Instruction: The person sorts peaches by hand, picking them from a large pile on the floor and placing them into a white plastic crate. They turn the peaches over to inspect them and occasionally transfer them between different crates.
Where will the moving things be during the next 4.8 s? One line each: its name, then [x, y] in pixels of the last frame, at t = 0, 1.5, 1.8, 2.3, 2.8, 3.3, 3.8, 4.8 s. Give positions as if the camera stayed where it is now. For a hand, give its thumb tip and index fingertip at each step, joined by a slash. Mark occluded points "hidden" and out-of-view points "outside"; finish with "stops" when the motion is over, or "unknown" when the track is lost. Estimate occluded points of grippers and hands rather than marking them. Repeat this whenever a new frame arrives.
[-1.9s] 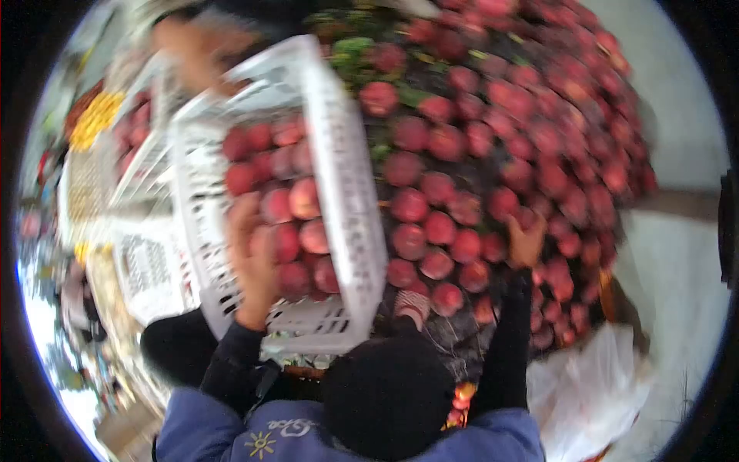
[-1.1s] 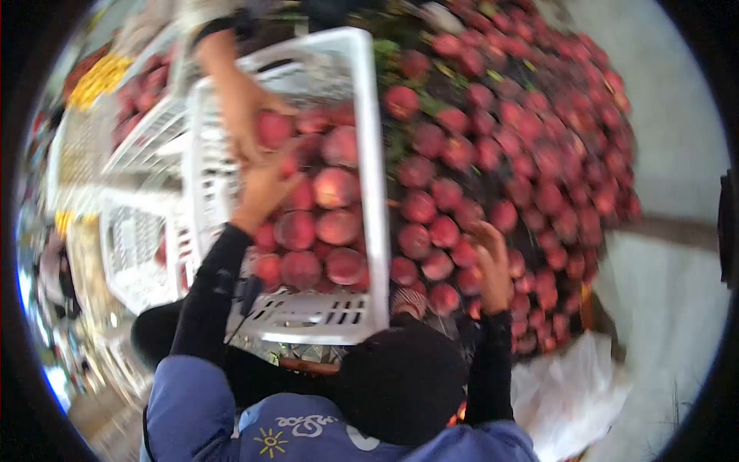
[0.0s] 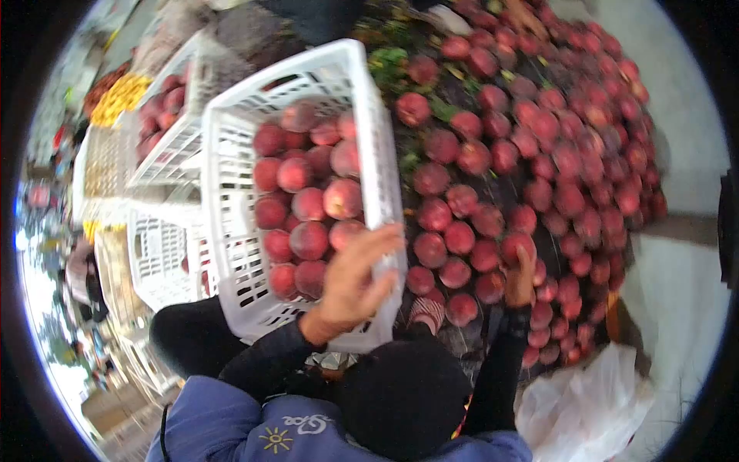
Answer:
red peach: [299, 117] [298, 117] [290, 137] [294, 137] [300, 137] [308, 138] hidden hidden
left hand: [389, 272]/[393, 238] [298, 115]/[285, 105] [285, 141]/[280, 119] [305, 130]/[305, 119] [322, 186]/[310, 152] [395, 288]/[415, 261] [330, 134]/[322, 106] [333, 108]/[337, 97]
right hand: [516, 252]/[517, 236] [438, 261]/[440, 231] [442, 261]/[444, 235] [447, 290]/[453, 271] [550, 271]/[567, 268] [557, 203]/[576, 180] [548, 215]/[573, 190] [543, 217]/[566, 197]

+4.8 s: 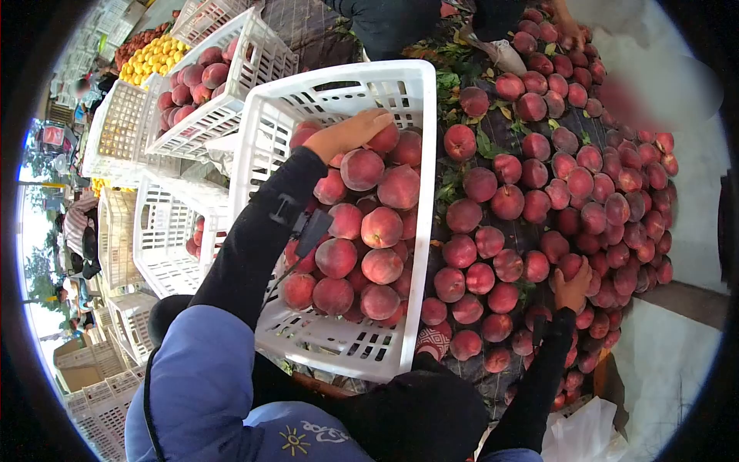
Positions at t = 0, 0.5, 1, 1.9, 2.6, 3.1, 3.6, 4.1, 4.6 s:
pink-red peach: [361, 169] [361, 169] [314, 151] [341, 147] stops
greyish red peach: hidden hidden [382, 153] [388, 107] [386, 148] [374, 148] [380, 150] stops
left hand: [388, 127]/[391, 115] [375, 162]/[374, 135] [318, 161]/[309, 133] [379, 167]/[387, 130] [364, 204]/[356, 154] [292, 160]/[281, 141] [321, 190]/[316, 162] [320, 202]/[306, 165] [293, 429]/[268, 404]
right hand: [560, 271]/[586, 255] [471, 160]/[480, 122] [381, 157]/[383, 134] [361, 100]/[392, 85] [382, 144]/[392, 133] [360, 143]/[371, 131] [335, 186]/[336, 155] [335, 171]/[342, 140] [395, 102]/[420, 80]

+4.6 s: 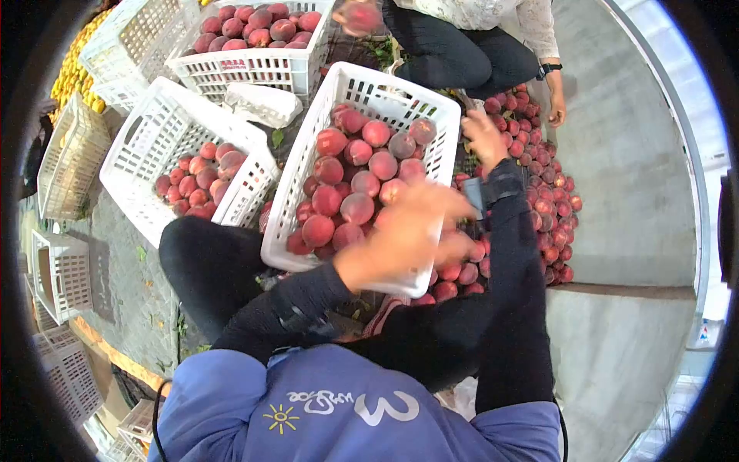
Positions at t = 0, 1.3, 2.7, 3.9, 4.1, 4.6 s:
dark red peach: hidden hidden [517, 269] [327, 239] [314, 236] [309, 238]
left hand: [456, 253]/[462, 222] [359, 206]/[365, 190] [355, 153]/[350, 136] [310, 210]/[310, 186] [292, 192]/[298, 176] [304, 235]/[315, 223]
right hand: [462, 122]/[467, 116] [410, 353]/[415, 345] [531, 283]/[515, 259] [341, 214]/[322, 214] [318, 218]/[308, 220] [293, 241]/[290, 228]

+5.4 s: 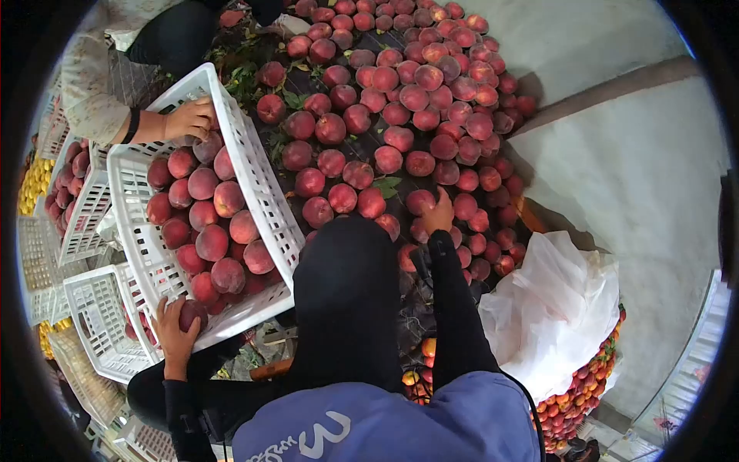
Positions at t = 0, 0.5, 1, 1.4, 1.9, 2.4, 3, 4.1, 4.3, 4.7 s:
blemished red peach: [446, 173] [414, 159] [326, 144] [136, 371] [113, 427] [126, 397] [31, 259] hidden hidden hidden
dusky red peach: hidden hidden hidden hidden hidden hidden hidden [465, 201] [465, 201] [446, 174]
left hand: [196, 322]/[182, 300] [198, 326]/[181, 299] [193, 289]/[166, 244] [141, 381]/[125, 325] [121, 431]/[104, 399] [124, 394]/[122, 377] [35, 268]/[45, 250] [174, 334]/[187, 328] [161, 332]/[158, 320] [140, 295]/[148, 285]
right hand: [421, 201]/[439, 187] [410, 174]/[425, 149] [319, 184]/[353, 109] [170, 380]/[108, 346] [219, 366]/[183, 338] [237, 332]/[231, 318] [240, 329]/[234, 317] [225, 346]/[218, 334] [357, 270]/[349, 242] [439, 176]/[462, 177]

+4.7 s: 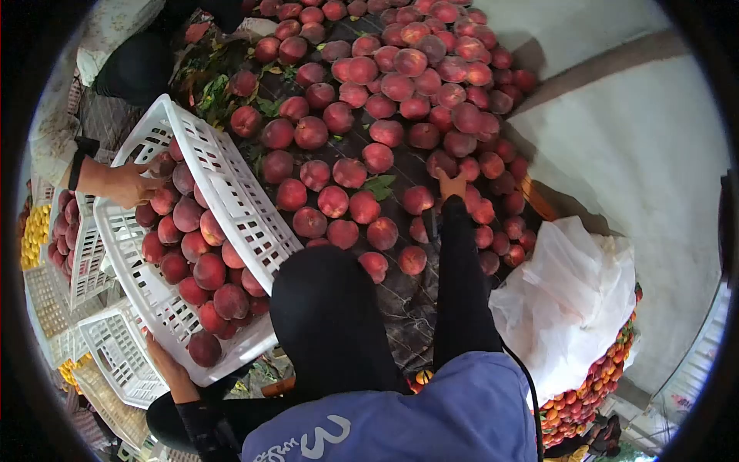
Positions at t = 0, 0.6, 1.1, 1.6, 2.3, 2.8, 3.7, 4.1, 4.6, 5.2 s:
dusky red peach: [442, 165] [436, 147] [191, 366] [209, 347] hidden hidden [192, 347] [211, 342] [220, 335] [219, 336]
red peach: [418, 199] hidden hidden hidden hidden hidden hidden hidden [414, 199] [394, 147]
left hand: [146, 335]/[153, 322] [152, 332]/[141, 322] [209, 339]/[201, 333] [193, 341]/[189, 329] [218, 322]/[212, 316] unknown
right hand: [435, 168]/[461, 166] [455, 149]/[433, 138] [185, 357]/[187, 330] [218, 349]/[200, 313] [224, 327]/[203, 307] unknown

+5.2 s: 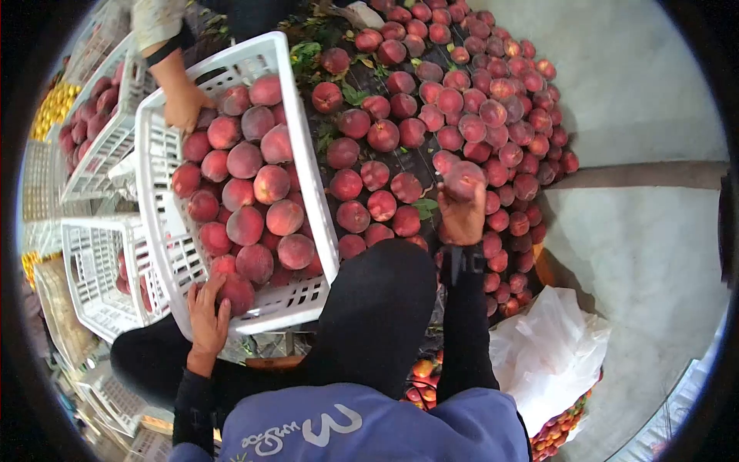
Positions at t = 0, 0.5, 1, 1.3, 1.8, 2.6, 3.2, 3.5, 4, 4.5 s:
red peach: [463, 181] [244, 299] [265, 279] [269, 282] [275, 288] [265, 289] hidden hidden hidden hidden
bright pink-red peach: hidden hidden hidden [457, 270] [452, 232] [422, 210] [201, 253] [204, 255] [176, 237] [206, 260]
left hand: [226, 302]/[221, 279] [226, 300]/[215, 282] [237, 297]/[226, 272] [266, 292]/[274, 261] [280, 301]/[278, 268] [278, 305]/[267, 274] [275, 288]/[278, 265] [274, 296]/[278, 272] [289, 296]/[280, 274] [284, 298]/[283, 274]
right hand: [480, 183]/[461, 173] [239, 318]/[252, 260] [265, 297]/[271, 254] [260, 302]/[267, 270] [450, 238]/[468, 221] [464, 246]/[403, 179] [176, 261]/[186, 244] [186, 277]/[188, 240] [154, 228]/[150, 235] [183, 274]/[190, 242]

